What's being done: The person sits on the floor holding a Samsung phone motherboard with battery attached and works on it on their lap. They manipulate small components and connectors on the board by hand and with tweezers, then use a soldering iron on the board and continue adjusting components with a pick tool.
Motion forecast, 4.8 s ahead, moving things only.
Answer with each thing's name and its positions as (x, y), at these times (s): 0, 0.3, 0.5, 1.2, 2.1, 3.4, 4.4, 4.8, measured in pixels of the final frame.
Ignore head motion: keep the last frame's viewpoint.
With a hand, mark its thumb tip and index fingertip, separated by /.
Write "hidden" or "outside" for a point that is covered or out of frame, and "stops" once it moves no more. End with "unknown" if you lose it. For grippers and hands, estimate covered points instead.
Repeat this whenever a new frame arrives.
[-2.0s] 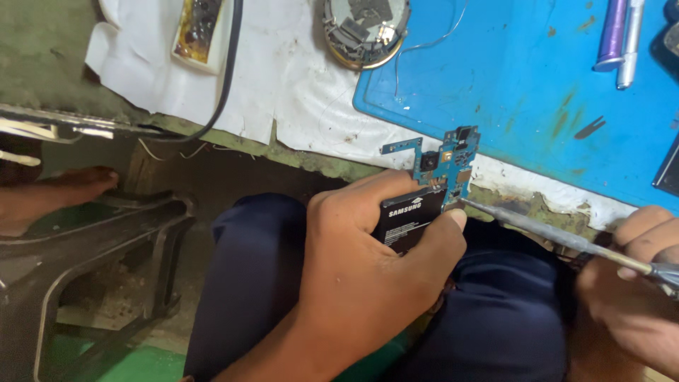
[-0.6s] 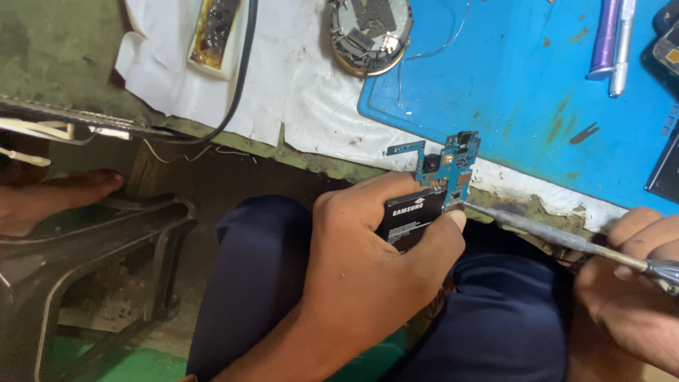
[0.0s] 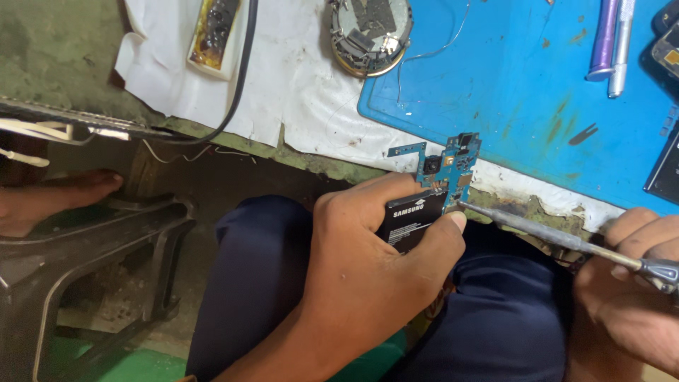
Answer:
yellow-handled soldering iron: (621, 259) (621, 258) (621, 258) (644, 247) (610, 267) (604, 265) stops
left hand: (455, 216)/(442, 224) (455, 217)/(445, 229) (455, 215)/(445, 227) (453, 213)/(433, 224) (452, 217)/(434, 221) (449, 215)/(435, 211) (450, 216)/(433, 217) (450, 216)/(431, 223)
right hand: (638, 269)/(632, 259) (638, 272)/(624, 268) (632, 265)/(619, 267) (635, 252)/(624, 250) (654, 259)/(640, 261) (652, 263)/(644, 282) (659, 270)/(644, 284) (670, 278)/(646, 281)

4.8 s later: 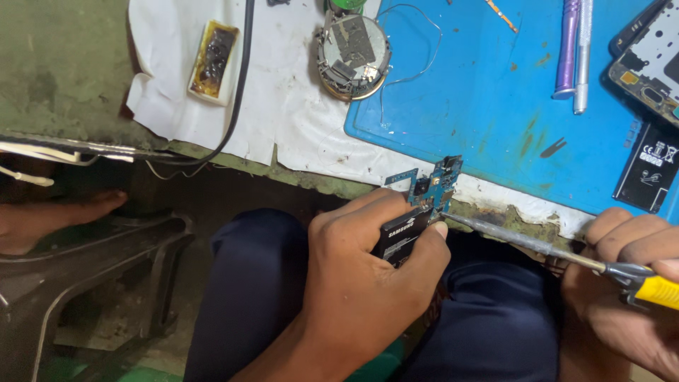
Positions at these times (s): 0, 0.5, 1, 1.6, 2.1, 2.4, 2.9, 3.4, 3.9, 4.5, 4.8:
blue phone motherboard with Samsung battery: (422, 216) (422, 218) (417, 219) (428, 240) (430, 238) (426, 237) (426, 234) (427, 236) (425, 234) (425, 231) (422, 225)
yellow-handled soldering iron: (592, 265) (595, 265) (613, 263) (643, 256) (649, 257) (650, 256) (649, 256) (648, 254) (647, 252) (651, 254) (659, 232)
left hand: (435, 226)/(418, 232) (435, 226)/(419, 229) (436, 229)/(425, 230) (455, 259)/(456, 253) (456, 259)/(457, 252) (452, 259)/(448, 259) (448, 253)/(449, 249) (448, 258)/(450, 250) (441, 254)/(448, 248) (442, 251)/(453, 240) (437, 241)/(445, 228)
right hand: (649, 280)/(630, 284) outside/(642, 281) (612, 272)/(626, 269) (654, 269)/(646, 291) (656, 276)/(643, 292) (660, 277)/(641, 292) (669, 278)/(644, 291) (677, 284)/(644, 292) outside/(647, 291) outside/(653, 290) outside

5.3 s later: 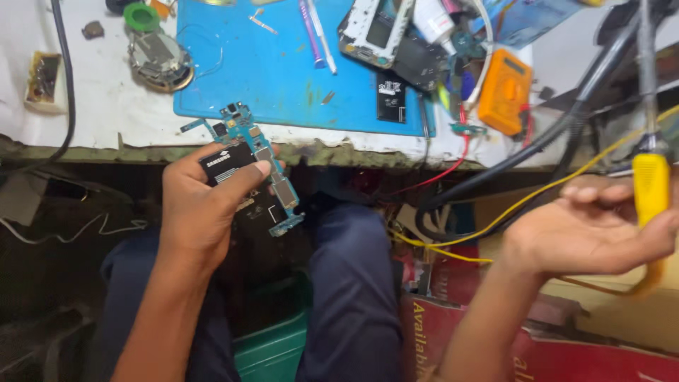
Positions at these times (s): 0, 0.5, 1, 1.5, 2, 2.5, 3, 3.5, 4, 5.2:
blue phone motherboard with Samsung battery: (246, 167) (271, 162) (263, 152) (268, 143) (267, 166) (282, 181) (278, 187) (279, 194) (282, 192) (274, 196)
small dark metal blade: (328, 98) hidden hidden hidden hidden (331, 101) (328, 100) (326, 99) (323, 189) (285, 170)
left hand: (262, 168)/(266, 150) (273, 162)/(267, 151) (277, 145)/(276, 135) (279, 141)/(271, 123) (275, 161)/(276, 148) (293, 182)/(297, 173) (291, 189)/(297, 176) (291, 197)/(298, 186) (296, 195)/(298, 194) (288, 199)/(284, 207)
right hand: outside/(653, 179) (528, 35)/(534, 47) (304, 38)/(336, 49) (287, 84)/(323, 83) unknown

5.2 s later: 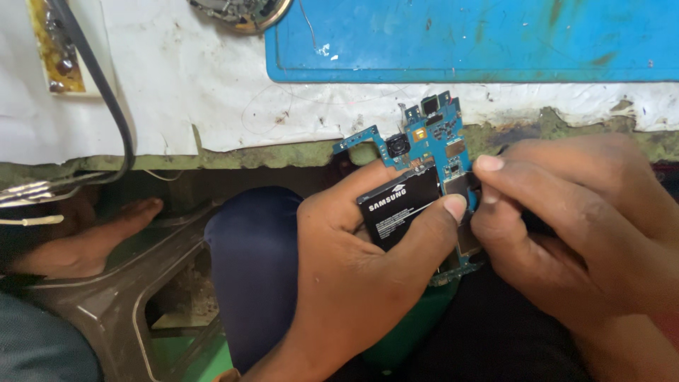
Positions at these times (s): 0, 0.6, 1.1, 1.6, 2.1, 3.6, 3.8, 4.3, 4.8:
left hand: (452, 204)/(442, 214) (455, 204)/(449, 205) (451, 204)/(441, 209) (450, 203)/(447, 199) (449, 202)/(441, 209) (451, 201)/(447, 196) stops
right hand: (491, 189)/(491, 164) (483, 194)/(480, 175) (477, 183)/(476, 161) (481, 175)/(480, 158) (480, 173)/(479, 155) (475, 175)/(479, 160) (476, 188)/(483, 165) (471, 195)/(476, 166) (478, 193)/(481, 167)

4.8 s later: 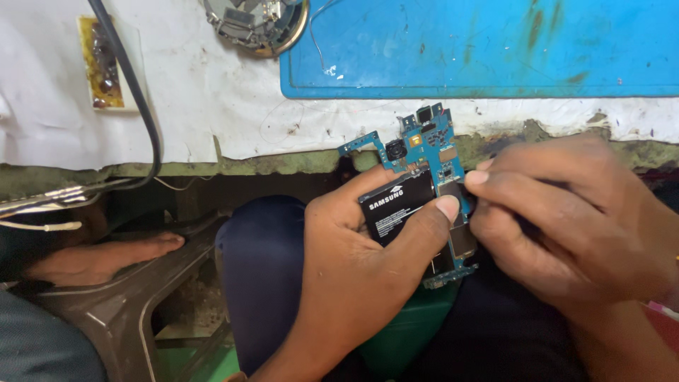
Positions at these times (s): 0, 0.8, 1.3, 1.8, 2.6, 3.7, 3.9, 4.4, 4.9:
blue phone motherboard with Samsung battery: (425, 193) (427, 196) (429, 197) (428, 196) (429, 197) (426, 197) (425, 197) (439, 231) (428, 273)
small dark metal blade: (457, 180) (453, 182) (451, 182) (453, 182) (453, 184) (464, 177) (462, 178) (505, 170) (469, 177)
left hand: (447, 207)/(447, 202) (449, 206)/(449, 203) (452, 204)/(453, 193) (451, 205)/(450, 201) (453, 208)/(444, 211) (449, 214)/(448, 203) (451, 211)/(448, 203) (465, 255)/(473, 226) (461, 295)/(462, 271)
right hand: (473, 199)/(474, 175) (473, 196)/(474, 171) (477, 197)/(475, 178) (465, 184)/(463, 164) (478, 196)/(481, 178) (490, 195)/(486, 168) (492, 196)/(490, 173) (525, 182)/(529, 160) (500, 182)/(501, 158)

